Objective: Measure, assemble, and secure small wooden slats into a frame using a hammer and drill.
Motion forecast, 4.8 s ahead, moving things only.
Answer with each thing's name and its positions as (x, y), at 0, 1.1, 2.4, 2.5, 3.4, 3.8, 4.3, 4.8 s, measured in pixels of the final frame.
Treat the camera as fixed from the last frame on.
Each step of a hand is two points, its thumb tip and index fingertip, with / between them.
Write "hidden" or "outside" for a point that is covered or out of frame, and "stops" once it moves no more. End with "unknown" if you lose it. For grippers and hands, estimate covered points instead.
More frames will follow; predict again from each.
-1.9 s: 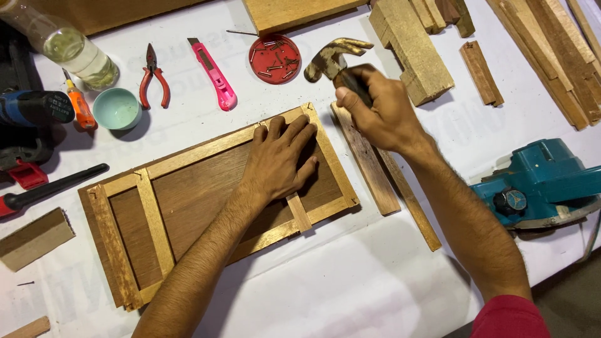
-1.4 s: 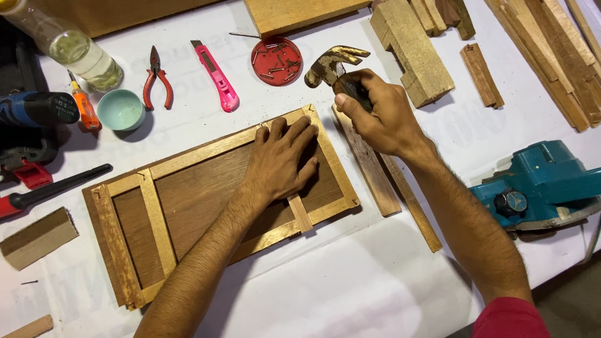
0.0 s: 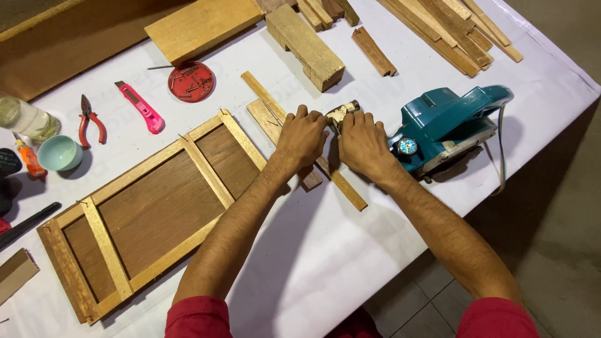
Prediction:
claw hammer with dark handle: (349, 124) (347, 143) stops
left hand: (326, 135)/(323, 122) (127, 224)/(124, 220) (124, 271)/(105, 244) (125, 272)/(105, 245) outside outside outside outside
right hand: (346, 139)/(352, 124) (154, 235)/(159, 216) (110, 244)/(118, 214) (111, 244)/(119, 213) outside outside outside/(7, 317) (63, 261)/(88, 265)

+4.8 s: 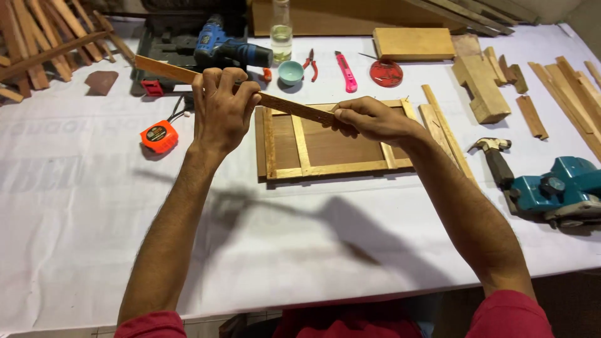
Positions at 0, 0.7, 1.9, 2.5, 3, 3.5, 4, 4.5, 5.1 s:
long thin light wooden slat: (244, 93) (336, 82) (290, 63) (159, 128) (108, 168) (119, 172) (159, 186) stops
left hand: (260, 95)/(255, 91) (371, 80)/(345, 81) (334, 95)/(329, 73) (155, 142)/(152, 126) (118, 181)/(103, 171) (128, 187)/(112, 175) (138, 175)/(128, 164) (182, 110)/(169, 95) (107, 66)/(94, 53)
right hand: (336, 113)/(331, 129) (432, 103)/(410, 129) (392, 113)/(385, 111) (201, 169)/(202, 169) (146, 192)/(142, 187) (146, 191)/(130, 173) (164, 176)/(156, 149) (217, 98)/(211, 71) (149, 49)/(144, 21)

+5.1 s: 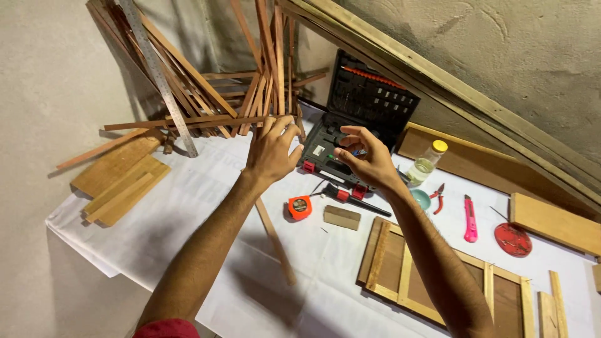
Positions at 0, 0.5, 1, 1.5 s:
left hand: (300, 148)/(298, 137) (241, 98)/(236, 89) (254, 82)/(255, 74) (281, 71)/(285, 53)
right hand: (336, 151)/(342, 130) (269, 115)/(281, 102) (280, 97)/(295, 93) (284, 79)/(295, 75)

